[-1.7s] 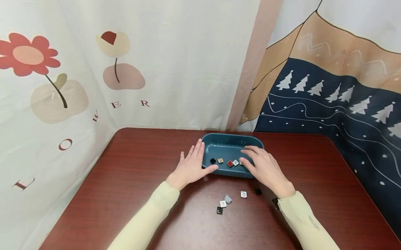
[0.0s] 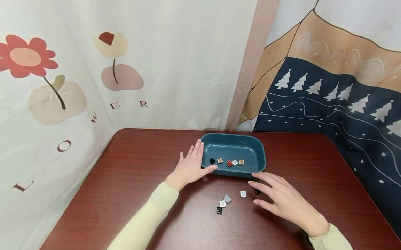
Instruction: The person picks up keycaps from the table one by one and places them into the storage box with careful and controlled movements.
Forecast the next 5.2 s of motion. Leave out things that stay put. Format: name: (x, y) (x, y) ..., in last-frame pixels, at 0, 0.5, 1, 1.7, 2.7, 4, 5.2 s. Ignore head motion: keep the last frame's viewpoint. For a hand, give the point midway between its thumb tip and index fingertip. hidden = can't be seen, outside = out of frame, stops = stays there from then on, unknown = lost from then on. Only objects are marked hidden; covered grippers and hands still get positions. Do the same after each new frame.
black keycap: (258, 192) hidden hidden hidden hidden (242, 149) hidden
right hand: (247, 195) (246, 200) (250, 202) (255, 203) (244, 176) (233, 150) (235, 155)

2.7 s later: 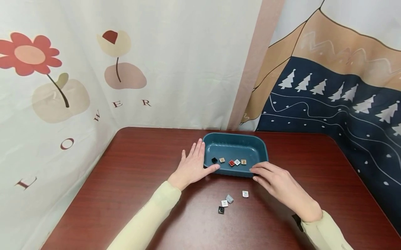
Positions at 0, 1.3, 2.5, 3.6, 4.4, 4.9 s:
black keycap: hidden (244, 149) hidden (246, 157) stops
right hand: (247, 176) (236, 150) (237, 155) (237, 182) (231, 204) (233, 202)

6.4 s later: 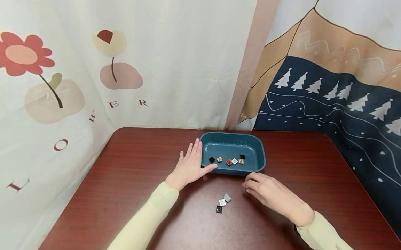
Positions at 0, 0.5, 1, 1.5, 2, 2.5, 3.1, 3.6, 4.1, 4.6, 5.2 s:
white keycap: hidden (248, 174) (246, 161) (243, 151) (241, 151) (238, 153) stops
right hand: (240, 192) (241, 177) (239, 163) (236, 153) (234, 151) (231, 154) (231, 153) (233, 156) (227, 173) (223, 193) (218, 205)

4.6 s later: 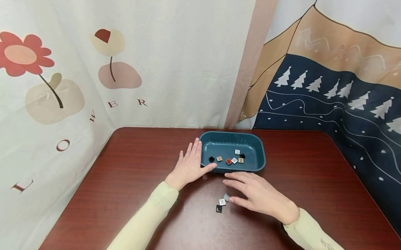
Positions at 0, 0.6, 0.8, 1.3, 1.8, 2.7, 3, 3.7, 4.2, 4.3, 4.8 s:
gray keycap: (226, 197) (226, 197) (226, 197) (227, 200) (230, 200) (240, 182) (243, 172) (243, 153) (240, 153) (239, 153) (235, 156)
right hand: (222, 193) (217, 204) (217, 204) (222, 206) (225, 205) (232, 186) (236, 175) (235, 156) (233, 155) stops

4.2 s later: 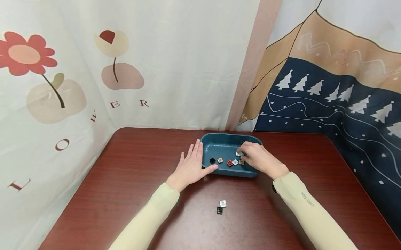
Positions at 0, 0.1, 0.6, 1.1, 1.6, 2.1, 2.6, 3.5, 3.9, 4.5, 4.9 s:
white keycap: (223, 203) (223, 203) (223, 203) (223, 203) (223, 203) (223, 203) (223, 203) hidden hidden (227, 205) (234, 195)
right hand: (234, 156) (234, 156) (232, 157) (232, 156) (225, 171) (219, 190) (214, 207) (216, 211) (219, 211) (223, 206) (227, 198)

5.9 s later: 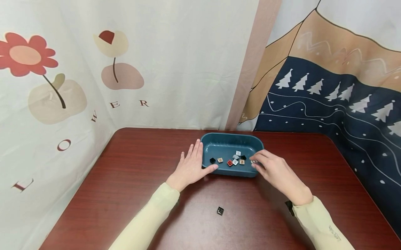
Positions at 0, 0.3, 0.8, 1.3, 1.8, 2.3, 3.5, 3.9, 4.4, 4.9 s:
white keycap: (254, 162) (253, 156) (249, 155) (247, 158) hidden hidden (249, 160) stops
right hand: (246, 165) (246, 158) (242, 158) (238, 160) (239, 162) (239, 158) (216, 194) (210, 210) (209, 219) (215, 220)

